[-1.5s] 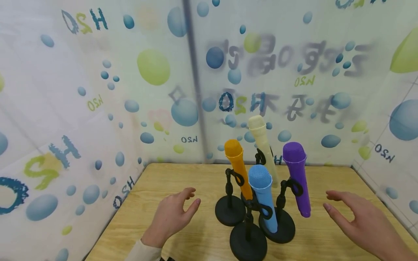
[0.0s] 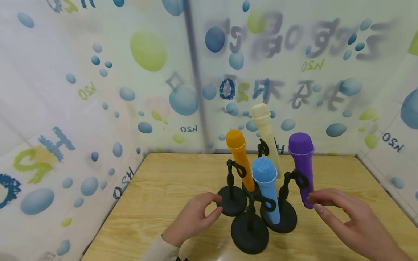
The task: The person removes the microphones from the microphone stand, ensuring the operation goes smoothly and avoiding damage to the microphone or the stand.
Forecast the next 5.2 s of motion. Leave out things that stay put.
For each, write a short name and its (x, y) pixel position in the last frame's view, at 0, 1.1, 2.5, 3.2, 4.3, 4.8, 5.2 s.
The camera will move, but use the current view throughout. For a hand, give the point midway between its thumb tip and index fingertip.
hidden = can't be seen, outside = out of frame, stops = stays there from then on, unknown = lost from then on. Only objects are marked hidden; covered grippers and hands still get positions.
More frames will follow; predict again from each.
light blue toy microphone: (268, 190) (268, 190) (268, 190) (267, 189) (266, 184) (265, 182) (265, 180)
left hand: (219, 205) (243, 217) (250, 217) stops
right hand: (307, 202) (280, 193) (261, 184) (260, 183) (259, 178) stops

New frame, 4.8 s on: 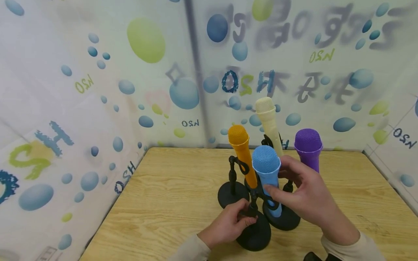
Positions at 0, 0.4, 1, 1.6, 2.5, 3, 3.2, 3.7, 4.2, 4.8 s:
light blue toy microphone: (269, 180) (269, 178) (268, 174) (268, 170) (266, 161) (265, 153) (268, 150) (279, 146) (300, 156) (322, 165)
right hand: (262, 175) (262, 174) (262, 170) (261, 167) (259, 159) (258, 150) (261, 145) (271, 142) (293, 151) (316, 151)

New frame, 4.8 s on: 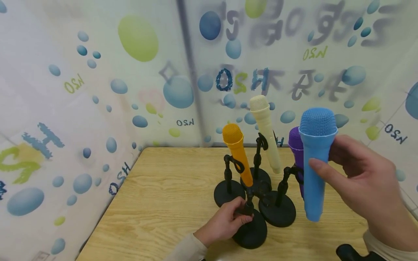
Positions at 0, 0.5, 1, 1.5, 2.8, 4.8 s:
light blue toy microphone: (316, 162) (328, 167) (332, 174) (327, 180) (321, 197) hidden
right hand: (310, 149) (323, 153) (330, 155) (323, 162) (316, 174) unknown

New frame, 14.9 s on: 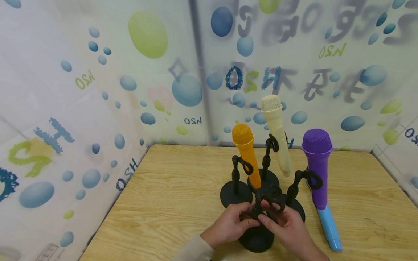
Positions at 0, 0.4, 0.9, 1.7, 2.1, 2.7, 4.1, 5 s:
black microphone stand with round base: (257, 217) (257, 217) (257, 217) (257, 216) (257, 217) (257, 217) (257, 218) (251, 223)
left hand: (258, 219) (257, 219) (258, 218) (257, 220) (257, 221) (257, 221) (257, 220) (250, 224)
right hand: (255, 207) (254, 207) (252, 207) (261, 202) (269, 192) (267, 190) (265, 197) (266, 198)

